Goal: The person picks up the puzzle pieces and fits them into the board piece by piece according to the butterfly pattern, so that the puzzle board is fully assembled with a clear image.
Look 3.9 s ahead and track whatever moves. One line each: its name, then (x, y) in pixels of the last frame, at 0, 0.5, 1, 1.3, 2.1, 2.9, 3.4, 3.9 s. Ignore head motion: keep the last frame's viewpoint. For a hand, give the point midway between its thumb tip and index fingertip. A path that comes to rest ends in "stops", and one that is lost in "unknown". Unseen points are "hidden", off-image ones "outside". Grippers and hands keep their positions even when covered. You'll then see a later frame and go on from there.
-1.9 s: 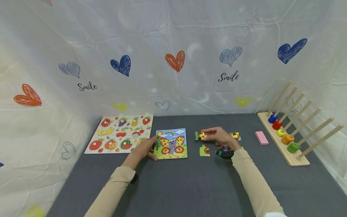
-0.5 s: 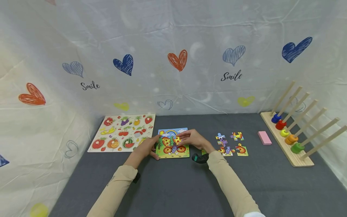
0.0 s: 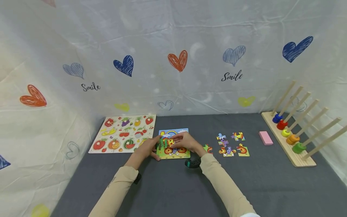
right hand: (169, 143) (166, 144) (166, 143) (165, 143) (166, 142) (200, 137) (224, 137) (224, 140)

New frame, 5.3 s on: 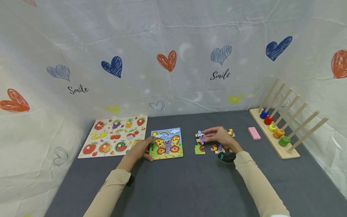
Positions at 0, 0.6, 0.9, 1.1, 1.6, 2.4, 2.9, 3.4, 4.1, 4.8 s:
butterfly head puzzle piece: (201, 137) (186, 138) (175, 141) (171, 142) (168, 142) stops
right hand: (203, 137) (187, 138) (179, 138) (174, 140) (167, 141) (166, 142) (164, 142) (170, 138) (205, 130) (231, 131)

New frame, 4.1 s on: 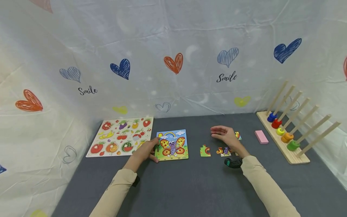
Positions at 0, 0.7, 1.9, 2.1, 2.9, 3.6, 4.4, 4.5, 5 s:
yellow wing puzzle piece with purple tab: (237, 136) (234, 136) (221, 135) (216, 136) (194, 138) (181, 142) stops
right hand: (211, 132) (237, 134) (223, 135) (219, 135) (197, 138) (183, 142) (180, 143) (180, 143) (181, 140)

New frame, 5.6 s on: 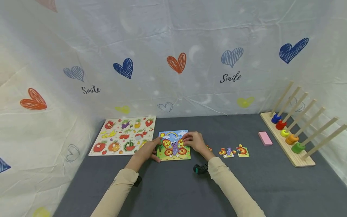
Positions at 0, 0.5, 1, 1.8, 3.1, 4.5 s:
green corner puzzle piece: (209, 148) (209, 148) (209, 148) (206, 154) (199, 151) (164, 153)
right hand: (181, 141) (185, 138) (204, 147) (206, 153) (201, 151) (167, 153)

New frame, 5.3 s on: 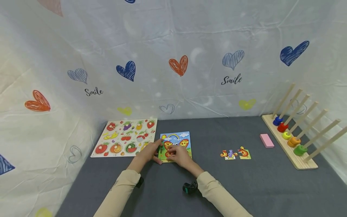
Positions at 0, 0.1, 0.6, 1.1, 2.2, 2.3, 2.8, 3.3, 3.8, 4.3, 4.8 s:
butterfly lower body puzzle piece: (229, 155) (229, 155) (229, 155) (229, 155) (229, 155) (229, 155) (228, 154) (228, 155) (224, 153) (208, 151) (194, 153)
right hand: (165, 156) (165, 156) (165, 153) (164, 156) (194, 150) (199, 150) (230, 150) (229, 154) (226, 152) (210, 151) (195, 152)

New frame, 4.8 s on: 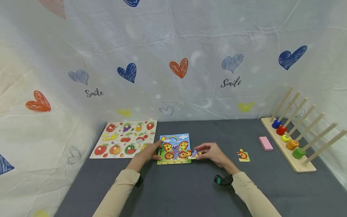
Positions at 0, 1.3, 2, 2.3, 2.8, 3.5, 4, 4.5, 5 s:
butterfly lower body puzzle piece: (193, 154) (176, 155) stops
orange wing corner puzzle piece: (243, 156) (243, 156) (243, 156) (243, 156) (243, 156) (243, 156) (243, 156) (243, 156) (231, 154)
right hand: (195, 154) (173, 156) (173, 156) (175, 155) (179, 152) (215, 150) (242, 151) (245, 156) (233, 155)

